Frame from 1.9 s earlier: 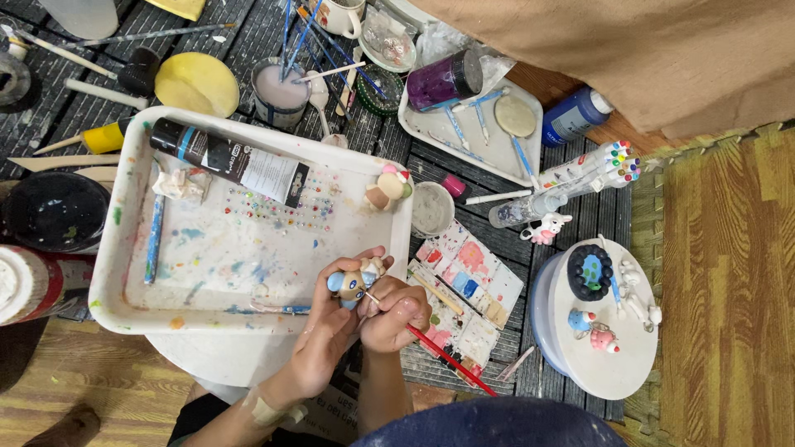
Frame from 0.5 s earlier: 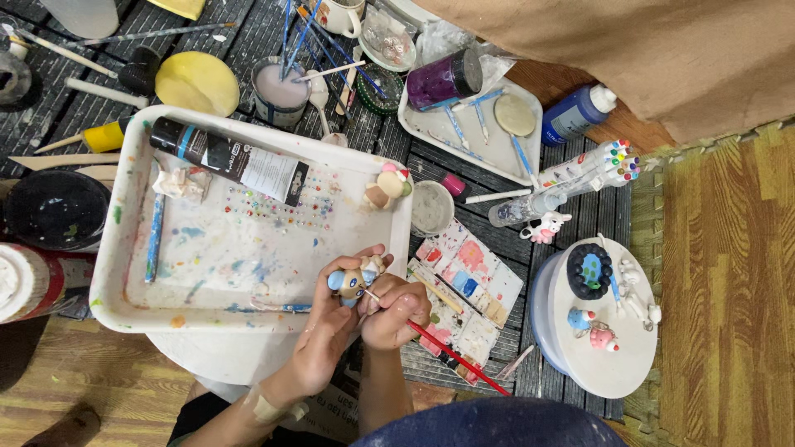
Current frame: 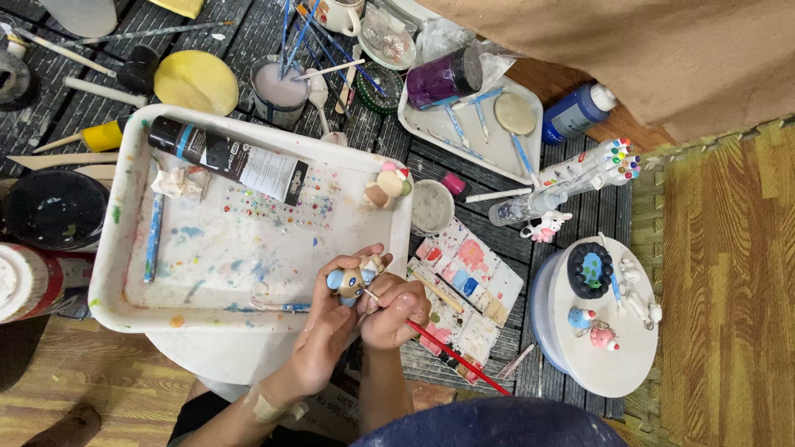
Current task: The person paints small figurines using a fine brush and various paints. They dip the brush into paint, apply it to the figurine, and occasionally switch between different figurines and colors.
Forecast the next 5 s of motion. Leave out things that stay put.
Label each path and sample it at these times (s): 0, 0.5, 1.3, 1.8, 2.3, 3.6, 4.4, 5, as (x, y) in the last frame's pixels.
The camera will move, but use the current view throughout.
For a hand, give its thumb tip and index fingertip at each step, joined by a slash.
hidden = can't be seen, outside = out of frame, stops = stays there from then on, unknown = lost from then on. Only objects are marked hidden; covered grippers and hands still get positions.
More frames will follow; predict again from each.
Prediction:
tan figurine with blue ears: (353, 281) (355, 279) (354, 280) (354, 280) (353, 279) (352, 278) (348, 274) (299, 277)
red fine paintbrush: (437, 343) (451, 337) (439, 343) (442, 343) (443, 341) (443, 339) (454, 307) (408, 350)
large paint-stained white tray: (251, 223) (251, 223) (251, 223) (251, 223) (251, 223) (251, 223) (251, 223) (266, 237)
left hand: (347, 316)/(362, 257) (349, 315)/(362, 256) (350, 313)/(362, 255) (348, 315)/(361, 255) (349, 312)/(360, 254) (349, 314)/(361, 254) (335, 306)/(352, 251) (276, 252)/(306, 249)
right hand: (413, 298)/(386, 302) (430, 297)/(400, 298) (413, 294)/(390, 299) (413, 293)/(389, 297) (415, 292)/(390, 297) (415, 291)/(390, 294) (454, 281)/(422, 282) (373, 303)/(373, 301)

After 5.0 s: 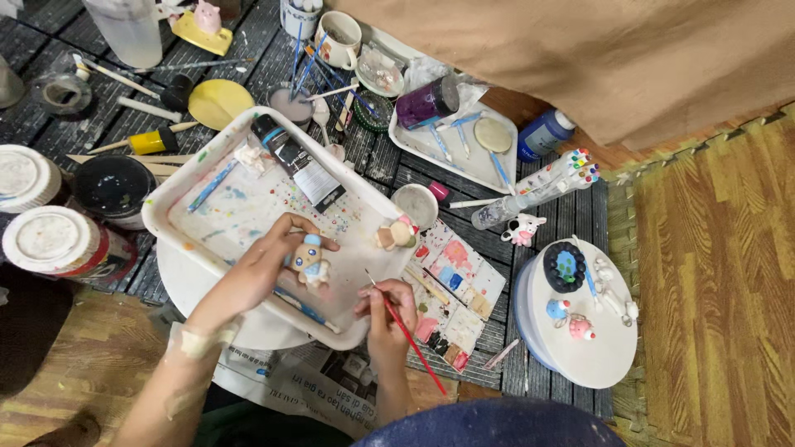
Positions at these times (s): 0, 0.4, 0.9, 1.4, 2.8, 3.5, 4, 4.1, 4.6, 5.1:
tan figurine with blue ears: (311, 261) (309, 256) (328, 252) (343, 254) (320, 285) stops
red fine paintbrush: (406, 333) (409, 323) (516, 330) (528, 330) (429, 314) (375, 286) (367, 282) (363, 283) (367, 259) (360, 254)
black and silver paint tube: (299, 165) (299, 165) (299, 165) (299, 165) (307, 177) (279, 207) (274, 215) (271, 209) (273, 203) (238, 196)
black paint tube cap: (262, 125) (262, 125) (262, 125) (262, 125) hidden (347, 252) (350, 240) (333, 250) (342, 238) (341, 218)
large paint-stained white tray: (283, 227) (273, 221) (273, 221) (273, 221) (289, 232) (269, 255) stops
left hand: (293, 234)/(317, 236) (285, 248)/(315, 230) (321, 280)/(331, 224) (338, 277)/(337, 223) (275, 163)/(285, 145) (304, 219)/(309, 202) (303, 204)/(300, 190) (294, 194)/(291, 181) (280, 176)/(294, 183) (218, 166)/(241, 169)
right hand: (374, 290)/(375, 289) (379, 280)/(381, 275) (483, 301)/(475, 301) (492, 317)/(494, 321) (419, 274)/(407, 265) (345, 244)/(366, 248) (342, 243)/(371, 245) (331, 253)/(355, 268) (336, 223)/(361, 229) (330, 223)/(358, 205)

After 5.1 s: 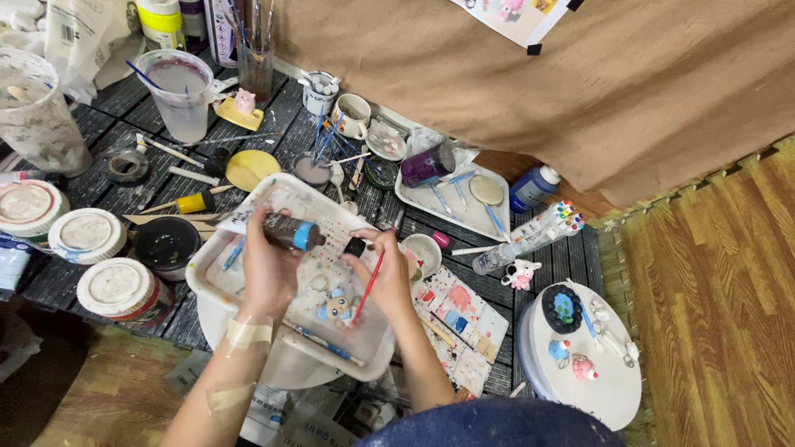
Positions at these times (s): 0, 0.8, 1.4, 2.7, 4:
red fine paintbrush: (370, 282) (378, 313) (373, 312) (374, 311) (377, 280)
left hand: (257, 208)/(274, 211) (281, 214)/(296, 209) (277, 214)/(291, 209) (274, 216)/(288, 209) (294, 231)/(292, 221)
right hand: (344, 256)/(368, 240) (364, 292)/(369, 288) (355, 291)/(359, 287) (355, 292)/(358, 287) (339, 269)/(366, 247)

